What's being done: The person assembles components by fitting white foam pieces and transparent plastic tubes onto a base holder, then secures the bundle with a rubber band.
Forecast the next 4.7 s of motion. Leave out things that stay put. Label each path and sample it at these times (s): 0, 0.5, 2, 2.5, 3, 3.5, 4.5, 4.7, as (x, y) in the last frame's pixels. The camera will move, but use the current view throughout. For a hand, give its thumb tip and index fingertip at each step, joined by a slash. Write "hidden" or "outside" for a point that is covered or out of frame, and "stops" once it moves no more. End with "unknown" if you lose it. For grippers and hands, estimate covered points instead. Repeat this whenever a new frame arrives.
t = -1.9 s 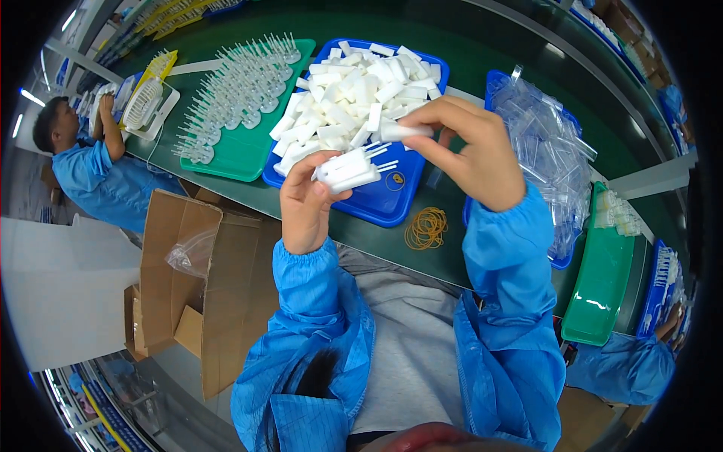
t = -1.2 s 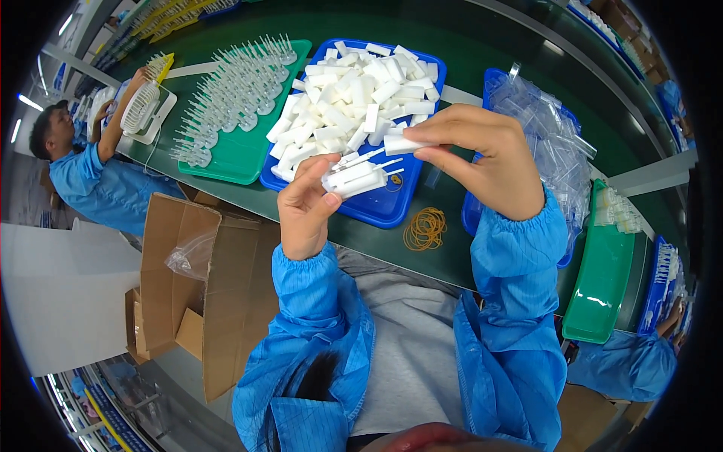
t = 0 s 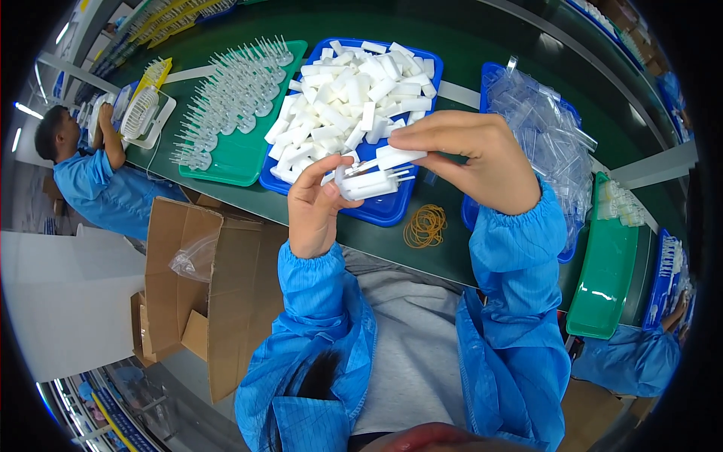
pronged plastic base holder: (365, 182) (358, 179) (373, 184) (359, 171) (332, 160) (352, 169) (354, 173) (358, 179)
white foam piece: (399, 155) (390, 161) (374, 175) hidden hidden hidden hidden hidden
white foam piece: hidden hidden hidden hidden hidden (397, 135) (383, 158) (380, 162)
left hand: (338, 186)/(339, 156) (335, 187)/(334, 151) (363, 207)/(350, 167) (340, 186)/(328, 146) (308, 178)/(306, 147) (339, 185)/(323, 148) (350, 195)/(330, 153) (351, 201)/(334, 156)
right hand: (416, 161)/(401, 145) (415, 170)/(400, 155) (395, 179)/(384, 153) (415, 145)/(405, 133) (402, 148)/(402, 139) (427, 137)/(414, 123) (410, 168)/(399, 148) (406, 167)/(396, 147)

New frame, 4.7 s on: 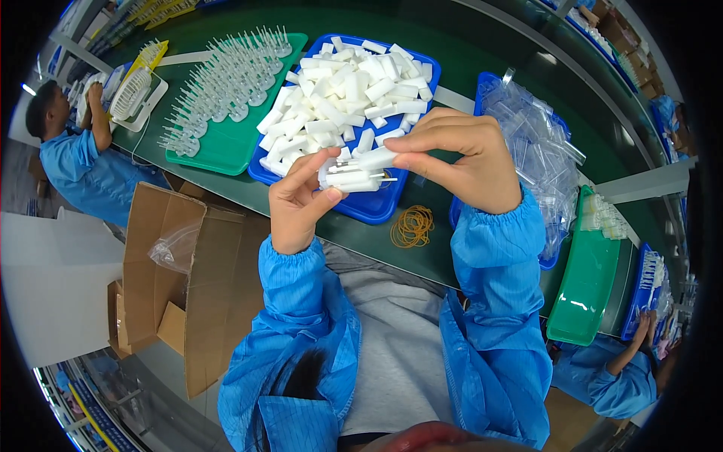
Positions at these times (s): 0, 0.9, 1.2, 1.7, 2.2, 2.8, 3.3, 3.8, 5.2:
pronged plastic base holder: (350, 174) (366, 187) (366, 188) (318, 160) (336, 163) (339, 163) (341, 165) (351, 177) (351, 177)
white foam piece: (377, 158) (375, 173) (368, 178) hidden hidden hidden hidden hidden hidden
white foam piece: hidden hidden hidden hidden (373, 142) (394, 141) (393, 146) (370, 153) hidden
transparent plastic tube: (421, 176) (421, 176) (421, 176) (421, 176) (421, 176) (421, 176) (421, 176) hidden (416, 145)
left hand: (341, 196)/(328, 150) (349, 200)/(342, 161) (357, 206)/(348, 165) (297, 175)/(294, 143) (312, 175)/(303, 143) (317, 175)/(312, 142) (318, 176)/(315, 144) (327, 185)/(328, 154) (330, 187)/(334, 155)
right hand: (403, 164)/(395, 144) (401, 182)/(390, 163) (391, 189)/(381, 168) (380, 161)/(381, 149) (388, 158)/(388, 147) (423, 145)/(405, 130) (421, 153)/(407, 135) (406, 162)/(391, 152) (431, 163)/(426, 149)

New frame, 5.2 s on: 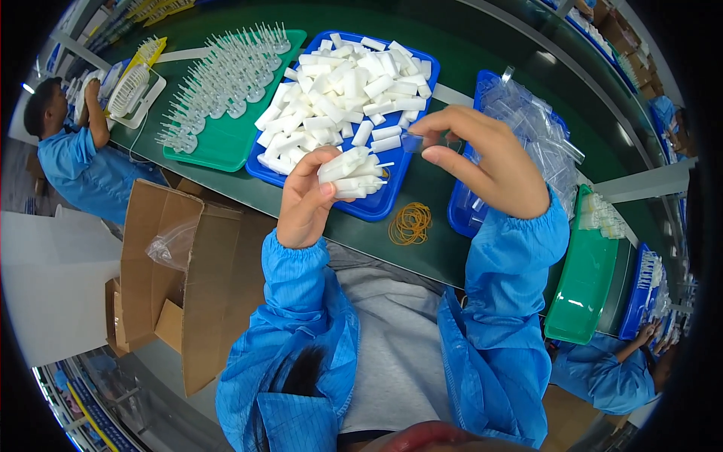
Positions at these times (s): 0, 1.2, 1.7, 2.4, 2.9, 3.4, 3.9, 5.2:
pronged plastic base holder: (350, 173) (355, 176) (351, 175) (346, 178) (344, 173) (331, 193) (326, 183) (377, 191)
transparent plastic tube: (416, 141) (388, 168) (385, 164) (377, 168) (380, 154) (355, 174) hidden hidden
left hand: (329, 183)/(333, 151) (356, 186)/(351, 163) (351, 185)/(345, 162) (351, 186)/(342, 164) (341, 183)/(339, 155) (279, 183)/(311, 163) (277, 177)/(313, 155) (375, 211)/(369, 174)
right hand: (431, 160)/(426, 145) (392, 185)/(388, 153) (391, 179)/(391, 153) (387, 181)/(380, 154) (393, 171)/(391, 143) (370, 188)/(366, 159) (400, 166)/(391, 127) (440, 185)/(441, 169)

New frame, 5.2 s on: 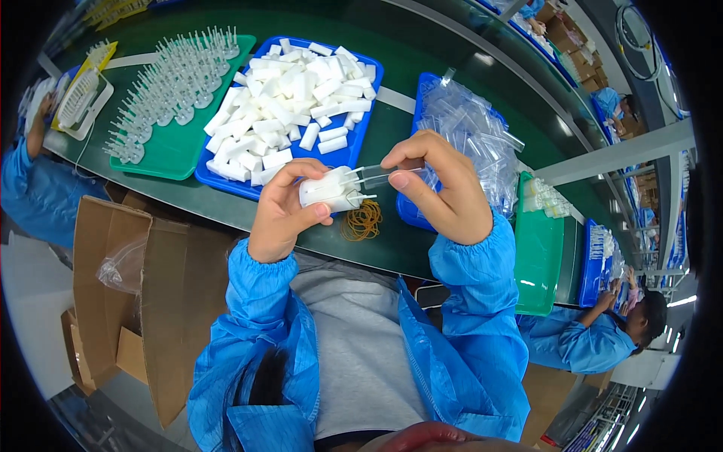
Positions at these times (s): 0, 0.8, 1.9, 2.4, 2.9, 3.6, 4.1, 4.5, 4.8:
pronged plastic base holder: (330, 190) (338, 190) (333, 187) (328, 189) (316, 187) (317, 193) (308, 182) (338, 188) (353, 200)
transparent plastic tube: (390, 175) (367, 174) (368, 172) (352, 174) (368, 170) (350, 175) hidden hidden hidden
transparent plastic tube: hidden hidden hidden hidden hidden hidden hidden (468, 144) (407, 186)
left hand: (329, 209)/(321, 174) (342, 197)/(340, 172) (334, 195)/(328, 171) (324, 193)/(318, 178) (288, 185)/(299, 163) (263, 177)/(292, 171) (292, 189)/(295, 151) (331, 203)/(324, 164) (349, 217)/(346, 182)
right hand: (394, 177)/(393, 163) (360, 184)/(354, 155) (374, 189)/(374, 161) (362, 190)/(361, 159) (379, 182)/(376, 153) (354, 190)/(342, 163) (490, 146)/(494, 131) (471, 156)/(472, 138) (409, 203)/(410, 179)

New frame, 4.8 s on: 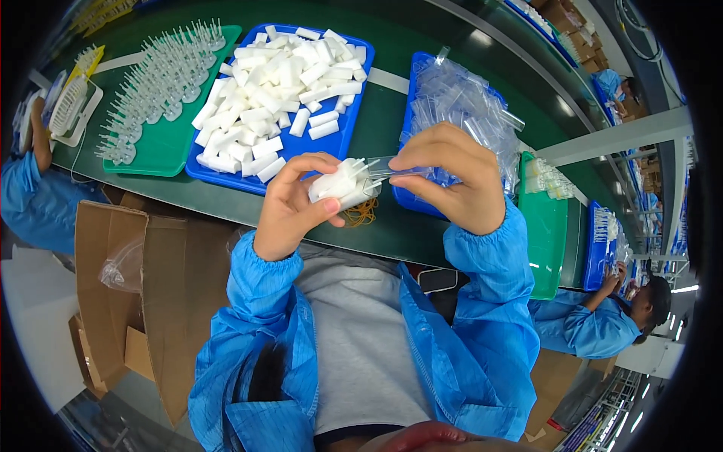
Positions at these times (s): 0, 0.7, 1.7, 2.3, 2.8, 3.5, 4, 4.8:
pronged plastic base holder: (342, 185) (345, 194) (341, 194) (338, 192) (339, 195) (336, 195) (343, 211) (329, 183)
transparent plastic tube: (398, 168) (371, 184) (385, 178) (379, 186) (378, 187) (389, 185) (363, 197) hidden
left hand: (339, 203)/(334, 167) (354, 212)/(347, 185) (348, 208)/(345, 182) (343, 203)/(343, 185) (346, 204)/(346, 188) (307, 194)/(330, 162) (298, 186)/(335, 183) (317, 204)/(314, 158)
right hand: (401, 186)/(400, 160) (365, 203)/(361, 145) (387, 190)/(386, 162) (386, 200)/(389, 172) (388, 200)/(390, 174) (395, 198)/(399, 171) (367, 221)/(364, 194) (478, 138)/(488, 127)

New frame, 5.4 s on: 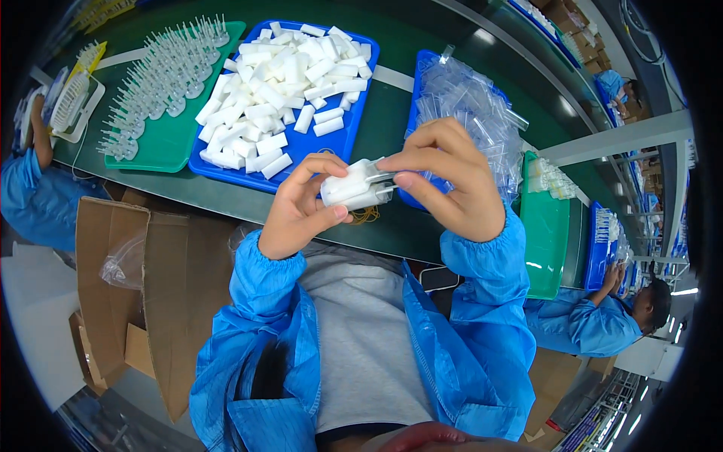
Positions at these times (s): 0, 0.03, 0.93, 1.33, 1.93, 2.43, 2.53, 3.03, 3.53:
pronged plastic base holder: (352, 186) (352, 188) (349, 190) (345, 192) (332, 203) (335, 205) (336, 206) (344, 209) (349, 209)
transparent plastic tube: (386, 173) (382, 174) (387, 185) (388, 185) (386, 187) (384, 193) (381, 192) (369, 194) (361, 196)
left hand: (348, 211)/(346, 171) (348, 212)/(347, 172) (352, 205)/(349, 180) (352, 199)/(350, 182) (290, 197)/(335, 172) (281, 183)/(324, 176) (284, 182)/(325, 177) (294, 183)/(333, 177) (306, 189)/(342, 177)
right hand: (406, 180)/(396, 164) (399, 183)/(389, 167) (395, 199)/(394, 169) (395, 202)/(397, 173) (387, 204)/(391, 174) (395, 211)/(389, 182) (397, 208)/(390, 180) (394, 214)/(378, 195) (384, 216)/(370, 193)

